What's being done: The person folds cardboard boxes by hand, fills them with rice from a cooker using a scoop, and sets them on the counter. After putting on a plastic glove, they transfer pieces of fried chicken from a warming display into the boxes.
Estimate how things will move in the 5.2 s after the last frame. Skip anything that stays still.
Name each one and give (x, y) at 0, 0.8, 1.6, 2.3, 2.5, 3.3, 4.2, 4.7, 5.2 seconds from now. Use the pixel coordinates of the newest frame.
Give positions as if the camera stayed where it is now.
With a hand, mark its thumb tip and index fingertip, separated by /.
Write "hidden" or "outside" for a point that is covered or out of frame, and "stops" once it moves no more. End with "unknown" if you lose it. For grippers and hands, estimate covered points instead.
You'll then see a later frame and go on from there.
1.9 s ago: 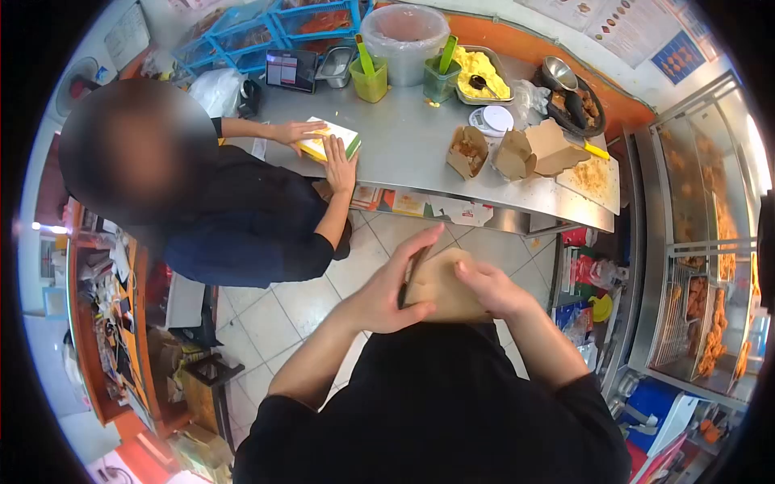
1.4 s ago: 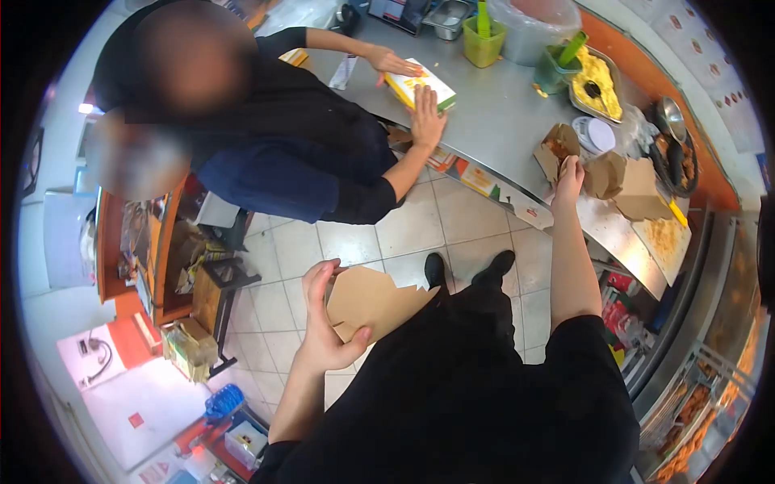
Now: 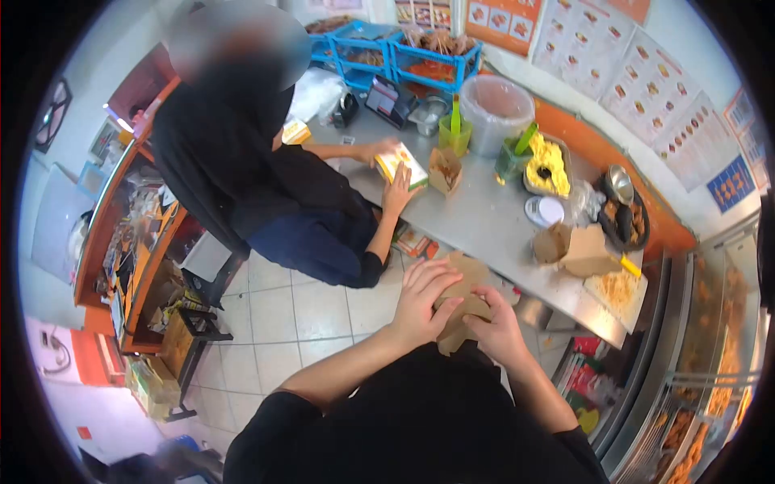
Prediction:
brown cardboard box: (464, 302) (535, 277) (597, 196) (620, 212) (618, 233) (567, 291) (566, 283) (569, 296) (530, 295)
left hand: (459, 297)/(457, 274) (563, 272)/(557, 265) (644, 211)/(645, 202) (659, 224)/(658, 216) (641, 229)/(648, 212) (569, 250)/(584, 252) (561, 285)/(555, 262) (573, 293)/(577, 269) (540, 271)/(525, 273)
right hand: (462, 316)/(464, 287) (559, 227)/(530, 243) (662, 209)/(646, 188) (669, 228)/(656, 209) (645, 241)/(633, 218) (620, 287)/(586, 279) (569, 283)/(561, 267) (577, 287)/(564, 281) (568, 316)/(556, 303)

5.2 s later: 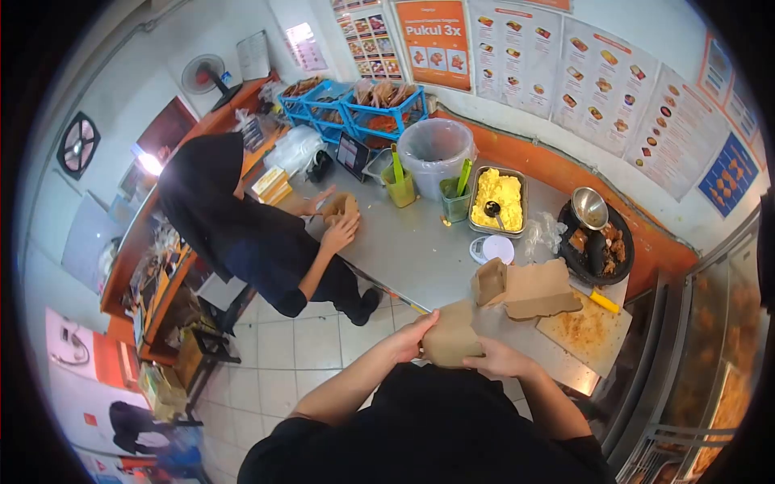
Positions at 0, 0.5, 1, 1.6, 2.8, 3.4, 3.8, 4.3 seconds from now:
brown cardboard box: (453, 336) (431, 332) (428, 311) (454, 291) (428, 289) (433, 296) (450, 259) (450, 259)
brown cardboard box: (538, 287) (538, 287) (538, 287) (538, 287) (538, 287) (538, 287) (538, 287) (538, 270)
left hand: (441, 313)/(442, 315) (428, 321)/(429, 301) (417, 280)/(418, 280) (432, 281)/(428, 277) (395, 279)/(394, 259) (415, 310)/(421, 265) (414, 299)/(407, 269) (433, 339)/(431, 321)
right hand: (461, 361)/(455, 346) (437, 338)/(434, 334) (444, 281)/(429, 288) (474, 288)/(442, 273) (419, 281)/(416, 280) (419, 291)/(423, 294) (528, 316)/(540, 302) (547, 280)/(552, 276)

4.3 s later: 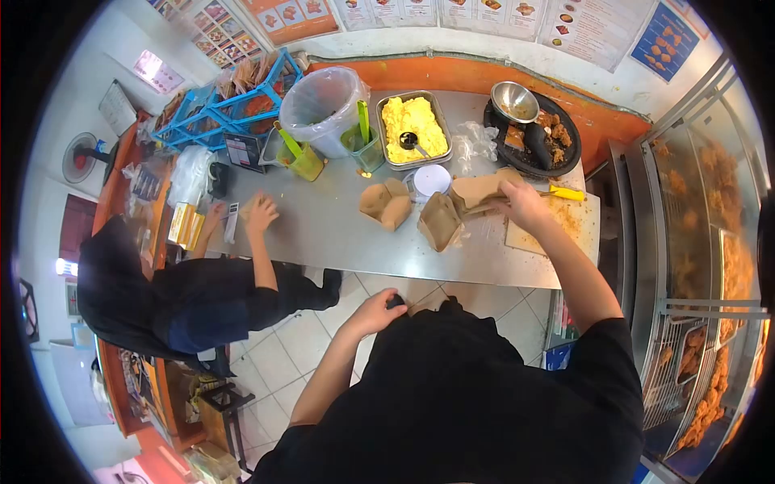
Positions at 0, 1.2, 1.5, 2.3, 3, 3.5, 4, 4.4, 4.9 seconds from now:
brown cardboard box: (484, 189) (341, 242) (295, 349) (274, 400) (288, 397) (261, 371) (254, 341) (238, 277) (236, 264)
left hand: (406, 307)/(395, 288) (357, 318)/(334, 288) (247, 358)/(250, 335) (241, 401)/(221, 388) (251, 398)/(229, 376) (238, 386)/(218, 375) (224, 335)/(224, 331) (207, 283)/(212, 281) (209, 281)/(204, 276)
right hand: (499, 198)/(503, 192) (365, 267)/(350, 231) (285, 361)/(269, 348) (240, 393)/(244, 384) (262, 391)/(261, 376) (260, 384)/(255, 370) (245, 342)/(244, 335) (227, 237)/(227, 262) (223, 277)/(228, 265)

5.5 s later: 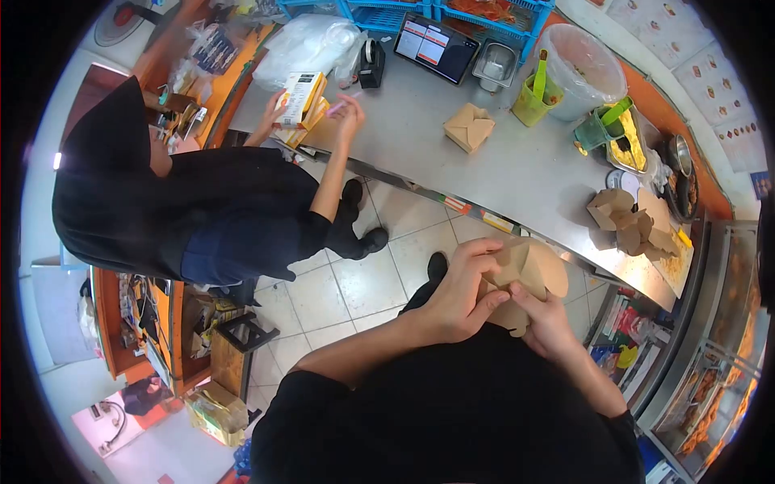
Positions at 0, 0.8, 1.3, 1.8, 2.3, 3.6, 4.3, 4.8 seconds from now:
brown cardboard box: (523, 278) (524, 301) (519, 287) (530, 285) (535, 252) (495, 248) (524, 277) (511, 270)
left hand: (500, 288)/(496, 270) (517, 309)/(501, 284) (499, 284)/(497, 264) (512, 275)/(509, 252) (508, 242)/(531, 213) (461, 210)/(476, 201) (499, 283)/(513, 251) (492, 262)/(502, 217)
right hand: (516, 282)/(508, 266) (527, 298)/(520, 283) (514, 287)/(497, 275) (525, 279)/(506, 264) (540, 253)/(526, 225) (569, 250)/(495, 238) (520, 278)/(511, 261) (508, 270)/(502, 254)

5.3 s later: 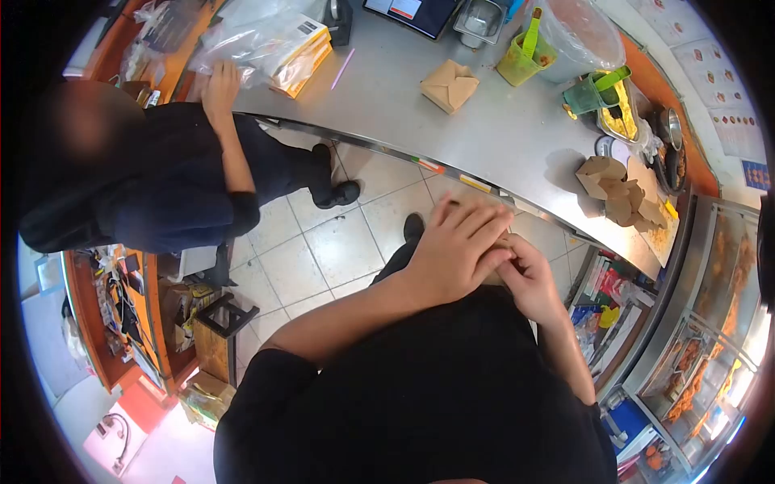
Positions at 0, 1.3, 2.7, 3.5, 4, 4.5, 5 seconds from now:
brown cardboard box: (598, 175) (598, 175) (598, 175) (599, 213) (468, 395) (429, 425) (395, 446)
brown cardboard box: (496, 264) (511, 254) (582, 175) (547, 160) (532, 148) (586, 294) (528, 459)
left hand: (500, 248)/(501, 206) (490, 250)/(484, 238) (544, 201)/(572, 146) (542, 188)/(531, 135) (532, 179)/(523, 136) (572, 301)/(587, 278) (522, 459)/(536, 456)
right hand: (499, 262)/(495, 234) (515, 257)/(504, 232) (590, 188)/(577, 181) (626, 204)/(627, 200) (470, 399)/(472, 400) (409, 436)/(405, 433) (398, 453)/(393, 453)

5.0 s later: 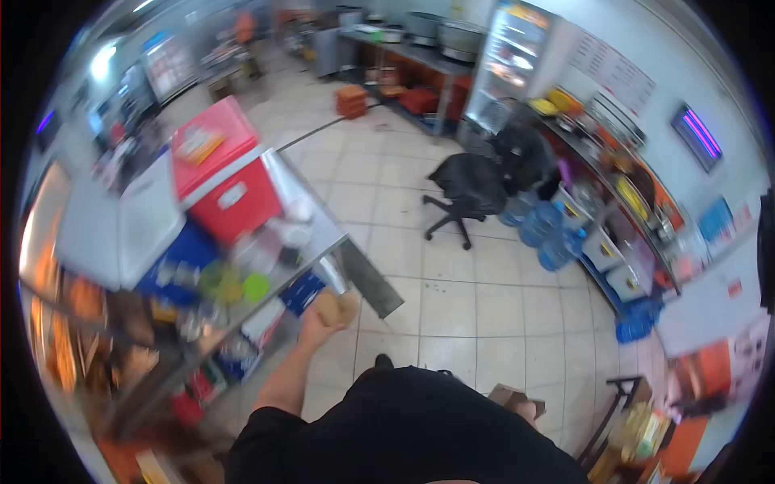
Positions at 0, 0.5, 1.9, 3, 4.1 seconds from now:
brown cardboard box: (509, 399) (503, 250) (232, 98) (111, 194) (79, 210)
brown cardboard box: hidden hidden (235, 90) (104, 188) (80, 202)
brown cardboard box: (335, 307) (414, 143) hidden hidden (96, 252)
blue plastic rice scoop: hidden hidden hidden (64, 220) (58, 265)
left hand: (345, 324)/(321, 301) (407, 155)/(400, 133) (271, 144)/(268, 154) (183, 162)/(180, 171) (102, 245)/(95, 260)
right hand: (509, 413)/(516, 407) (492, 250)/(497, 251) (229, 93)/(226, 95) (105, 192)/(106, 194) (55, 255)/(54, 258)

